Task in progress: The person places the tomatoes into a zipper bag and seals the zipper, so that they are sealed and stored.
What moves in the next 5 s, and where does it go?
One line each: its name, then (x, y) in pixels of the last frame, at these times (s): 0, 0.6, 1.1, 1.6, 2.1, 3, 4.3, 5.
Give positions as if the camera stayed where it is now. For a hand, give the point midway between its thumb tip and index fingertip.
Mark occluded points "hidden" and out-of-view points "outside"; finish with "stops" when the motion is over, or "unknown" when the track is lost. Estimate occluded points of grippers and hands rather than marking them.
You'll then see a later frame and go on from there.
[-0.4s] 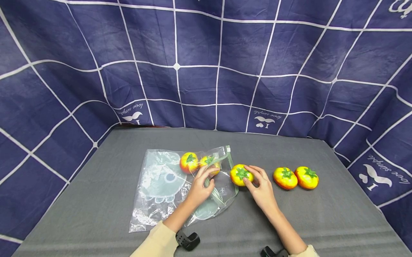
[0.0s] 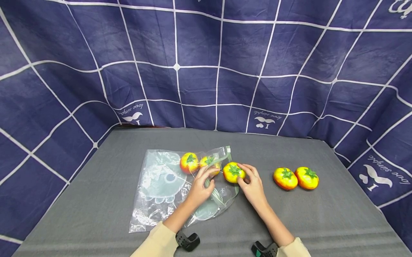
yellow-red tomato: (189, 163) (189, 163) (185, 162) (180, 163) (174, 164) (170, 164) stops
yellow-red tomato: (210, 165) (210, 165) (206, 163) (200, 163) (194, 163) stops
yellow-red tomato: (234, 172) (231, 172) (227, 170) (222, 168) (216, 166) (213, 165) stops
right hand: (236, 173) (232, 172) (228, 170) (223, 167) (220, 166) (222, 166) (257, 164) (295, 159)

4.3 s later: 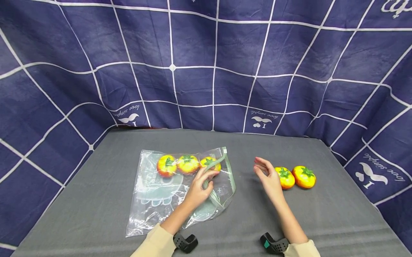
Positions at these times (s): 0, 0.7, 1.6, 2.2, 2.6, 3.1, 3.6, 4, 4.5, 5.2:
yellow-red tomato: (304, 176) (304, 176) (304, 176) (304, 177) (303, 177) (306, 176) (306, 170) (294, 165) (279, 163) (245, 173)
right hand: (254, 164) (292, 158) (330, 171) (317, 174) (310, 174) (313, 174) (316, 169) (303, 164) (287, 160) (247, 169)

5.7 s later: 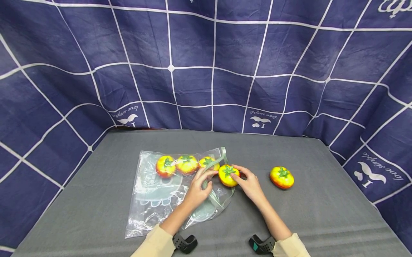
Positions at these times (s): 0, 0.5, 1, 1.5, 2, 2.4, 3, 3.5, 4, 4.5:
yellow-red tomato: (165, 166) (165, 166) (165, 166) (161, 168) (156, 170) (152, 171) (149, 172) (147, 173) (143, 175) (144, 175)
yellow-red tomato: (187, 164) (187, 164) (187, 164) (183, 164) (177, 165) (173, 165) (171, 166) (169, 168) (165, 168) (166, 169)
yellow-red tomato: (209, 165) (209, 165) (209, 165) (204, 163) (199, 163) (196, 163) (194, 164) (192, 164) stops
yellow-red tomato: (229, 175) (228, 176) (230, 170) (225, 170) (220, 171) (217, 173) (216, 168) (213, 165) stops
right hand: (230, 172) (231, 177) (233, 171) (228, 170) (223, 171) (218, 171) (218, 167) (215, 166) stops

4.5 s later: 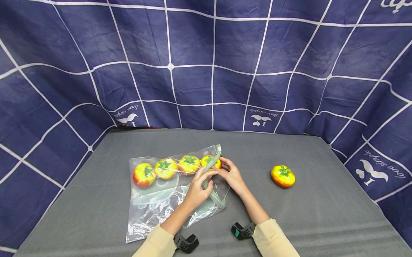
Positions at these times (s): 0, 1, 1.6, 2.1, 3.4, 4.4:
right hand: (215, 164) (249, 155) (287, 155) (306, 161) (290, 172) (285, 169)

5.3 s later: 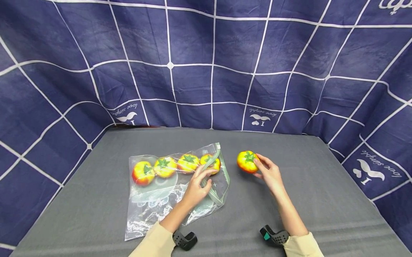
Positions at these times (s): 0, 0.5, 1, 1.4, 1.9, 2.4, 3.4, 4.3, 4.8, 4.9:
clear zipper bag with green seal: (173, 191) (173, 192) (172, 192) (171, 191) (170, 191) (169, 191) (167, 188) stops
yellow-red tomato: (143, 173) (143, 173) (143, 173) (140, 175) (138, 175) (137, 173) (134, 171) (134, 167) stops
yellow-red tomato: (165, 167) (165, 167) (165, 167) (162, 167) (161, 167) (159, 166) (157, 163) stops
yellow-red tomato: (189, 163) (189, 163) (189, 163) (185, 162) (184, 160) (182, 159) stops
yellow-red tomato: (210, 163) (210, 163) (210, 163) (206, 164) (203, 166) (199, 168) (191, 171) (181, 176) stops
yellow-red tomato: (248, 161) (234, 163) (230, 165) (227, 168) (224, 173) (219, 178) (212, 182) (203, 191) stops
left hand: (211, 178) (211, 178) (212, 178) (211, 177) (209, 173) (209, 169) (208, 168) (205, 163) stops
right hand: (254, 158) (240, 160) (235, 162) (231, 165) (226, 169) (220, 174) (213, 179) (205, 184) stops

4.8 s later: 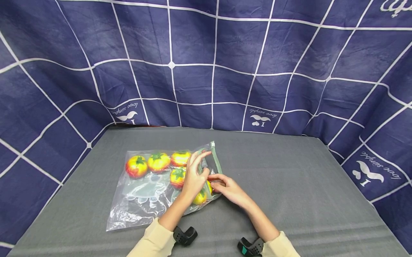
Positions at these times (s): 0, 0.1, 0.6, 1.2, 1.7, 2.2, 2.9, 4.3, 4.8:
clear zipper bag with green seal: (165, 185) (165, 185) (165, 185) (167, 186) (171, 189) (172, 190) (171, 190) (174, 186) (174, 187)
yellow-red tomato: (136, 166) (136, 166) (136, 166) (136, 166) (134, 174) (135, 175) (135, 175) (133, 177) (132, 182)
yellow-red tomato: (158, 162) (158, 162) (158, 162) (158, 162) (156, 166) (156, 166) (156, 166) (153, 166) (151, 169)
yellow-red tomato: (202, 193) (202, 193) (202, 192) (202, 192) (203, 185) stops
left hand: (206, 162) (206, 162) (206, 163) (207, 156) (208, 160) (204, 148) (204, 141) (195, 133) (191, 132)
right hand: (207, 183) (208, 184) (209, 198) (218, 192) (230, 191) (231, 187) (230, 190) (223, 188) (222, 187)

